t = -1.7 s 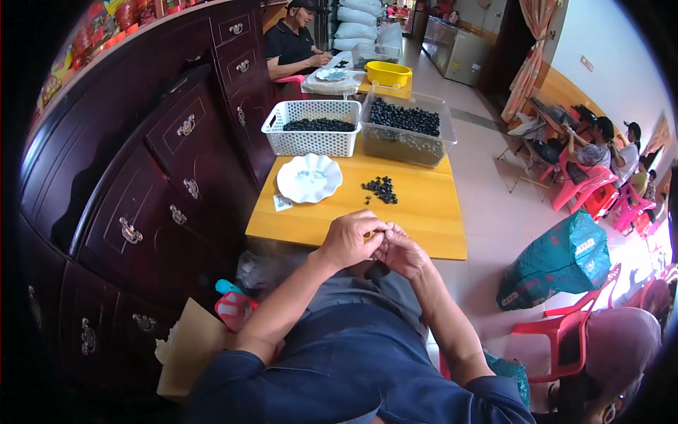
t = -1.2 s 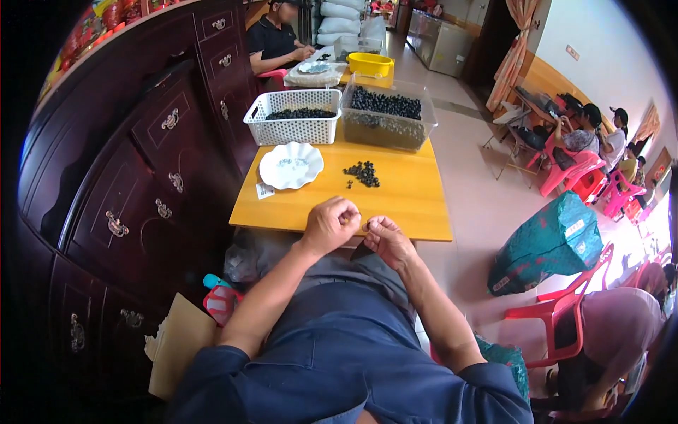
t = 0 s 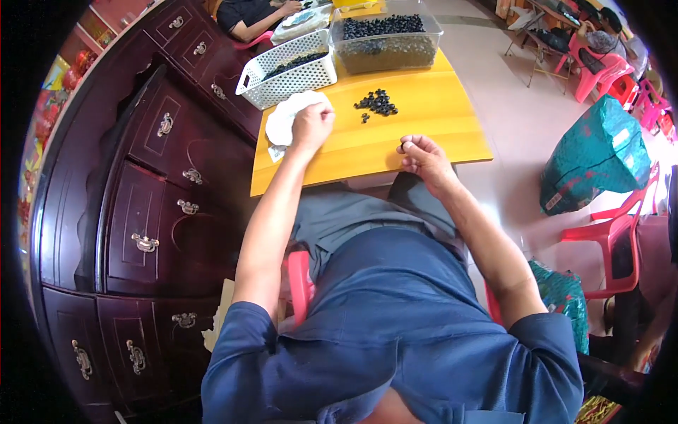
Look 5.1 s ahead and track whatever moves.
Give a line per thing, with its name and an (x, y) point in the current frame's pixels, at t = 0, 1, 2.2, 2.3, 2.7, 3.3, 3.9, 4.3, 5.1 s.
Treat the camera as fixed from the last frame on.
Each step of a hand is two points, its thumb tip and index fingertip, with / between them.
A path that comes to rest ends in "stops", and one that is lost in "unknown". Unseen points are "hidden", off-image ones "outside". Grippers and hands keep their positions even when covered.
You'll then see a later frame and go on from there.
small black plastic cap: (402, 147) (401, 150) (389, 162) (389, 165) (389, 164) (389, 163) hidden hidden (396, 147)
left hand: (332, 114)/(332, 112) (302, 118)/(297, 118) (369, 148)/(365, 148) (377, 155)/(373, 154) (383, 164)/(379, 163) (362, 136)/(360, 136) (452, 81)/(450, 69) (396, 144)/(395, 145) (389, 146)/(389, 145)
right hand: (406, 144)/(404, 142) (404, 145)/(403, 144) (392, 157)/(389, 159) (393, 157)/(389, 160) (392, 159)/(389, 166) (394, 156)/(390, 161) (404, 148)/(394, 152) (401, 150)/(395, 148) (402, 147)/(396, 142)

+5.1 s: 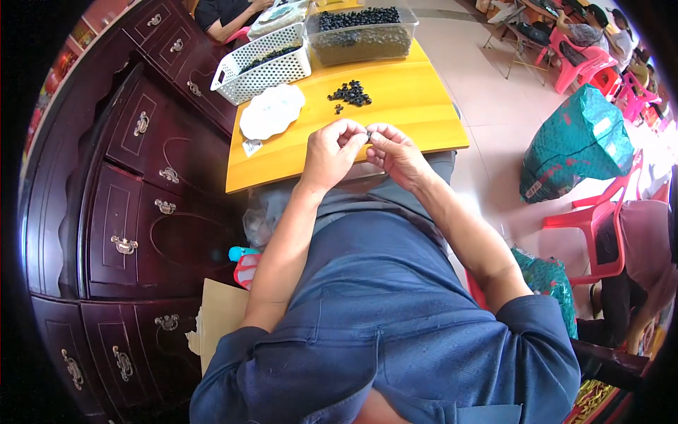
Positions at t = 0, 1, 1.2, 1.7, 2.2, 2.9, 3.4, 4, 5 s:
small black plastic cap: (369, 136) (363, 143) (363, 149) (379, 129) (378, 133) (377, 133) (376, 132) (373, 137) (367, 143)
left hand: (361, 135)/(362, 134) (360, 144)/(356, 144) (358, 147)/(354, 147) (340, 116)/(330, 112) (341, 112)/(335, 113) (336, 119)/(333, 121) (364, 141)/(359, 140) (368, 144)/(367, 140) (367, 147)/(361, 144)
right hand: (375, 135)/(369, 131) (370, 141)/(367, 141) (371, 144)/(366, 142) (388, 129)/(379, 128) (386, 131)/(379, 131) (386, 132)/(380, 132) (384, 131)/(378, 132) (383, 134)/(376, 135) (373, 140)/(369, 140)

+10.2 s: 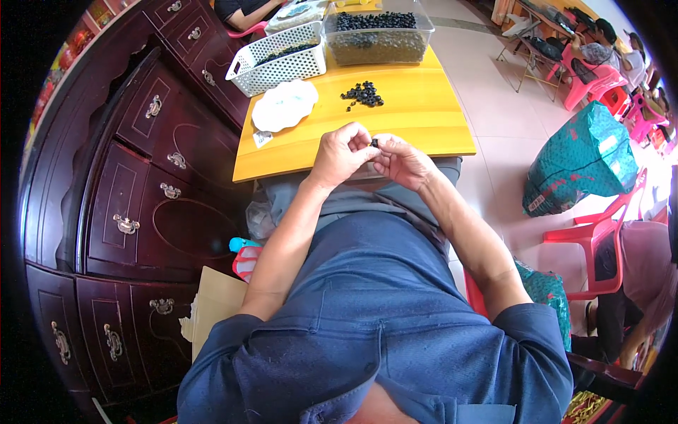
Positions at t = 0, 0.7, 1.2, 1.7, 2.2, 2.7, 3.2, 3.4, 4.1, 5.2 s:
small black plastic cap: (374, 143) (372, 150) (374, 149) (374, 144) (374, 138) (374, 137) (375, 136) (374, 136) (371, 142) (361, 117)
left hand: (375, 149)/(366, 146) (376, 161)/(374, 151) (377, 162)/(374, 151) (376, 158)/(375, 142) (371, 144)/(365, 141) (371, 145)/(366, 139) (371, 143)/(370, 137) (367, 142)/(365, 139) (373, 154)/(376, 137) (367, 123)/(363, 114)
right hand: (384, 141)/(378, 138) (380, 146)/(377, 143) (382, 143)/(377, 143) (382, 139)/(381, 140) (382, 137)/(376, 132) (382, 135)/(376, 132) (383, 136)/(377, 132) (380, 138)/(375, 133) (384, 140)/(378, 136) (374, 156)/(369, 157)

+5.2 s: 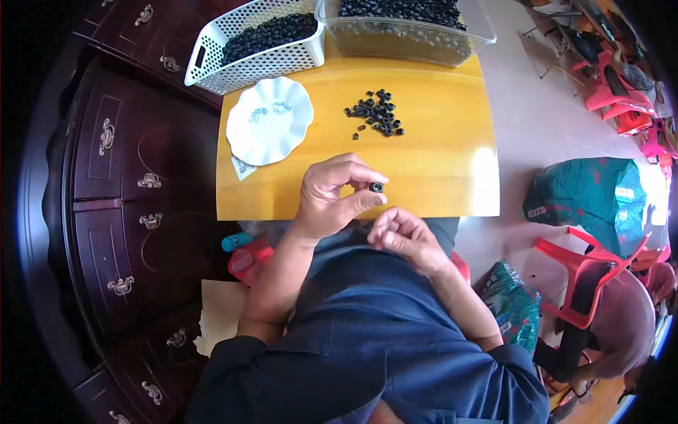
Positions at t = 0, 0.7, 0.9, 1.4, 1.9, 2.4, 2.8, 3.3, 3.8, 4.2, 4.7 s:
small black plastic cap: (377, 188) (354, 131) (359, 126) (258, 37) hidden hidden hidden hidden hidden hidden hidden
pile of small black plastic parts: (377, 113) (377, 113) (377, 113) (371, 110) (373, 130) (375, 137) (361, 136) (371, 136) stops
left hand: (384, 200)/(380, 184) (361, 143)/(355, 123) (368, 137)/(361, 115) (263, 42)/(262, 29) (258, 106)/(262, 94) (319, 178)/(321, 167) (364, 197)/(366, 187) (365, 180)/(367, 162) (369, 176)/(372, 159) (370, 183)/(373, 164) (367, 192)/(372, 177)
right hand: (387, 234)/(380, 224) (366, 185)/(367, 179) (365, 186)/(367, 182) (367, 137)/(369, 106) (362, 164)/(364, 126) (371, 117)/(376, 95) (363, 139)/(362, 118) (421, 141)/(417, 128) (416, 143)/(411, 134) (400, 140)/(396, 129) (392, 138)/(384, 130)

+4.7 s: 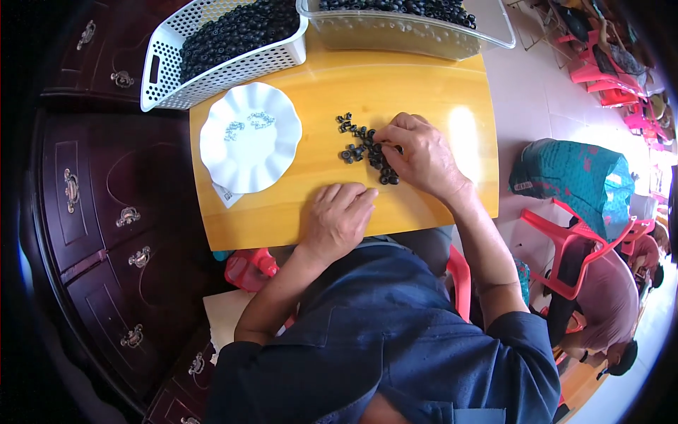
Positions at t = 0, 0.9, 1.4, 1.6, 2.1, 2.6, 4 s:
small black plastic cap: hidden (394, 137) (374, 191) (373, 196) (375, 199) (373, 206) hidden
left hand: (369, 207)/(373, 192) (373, 204)/(376, 190) (360, 193)/(369, 177) (363, 197)/(373, 179) (364, 198)/(375, 180) (363, 204)/(368, 183) (238, 156)/(237, 146)
right hand: (392, 146)/(384, 138) (396, 148)/(398, 137) (377, 201)/(373, 180) (374, 206)/(370, 190) (377, 205)/(370, 193) (373, 213)/(367, 199) (351, 284)/(339, 277)

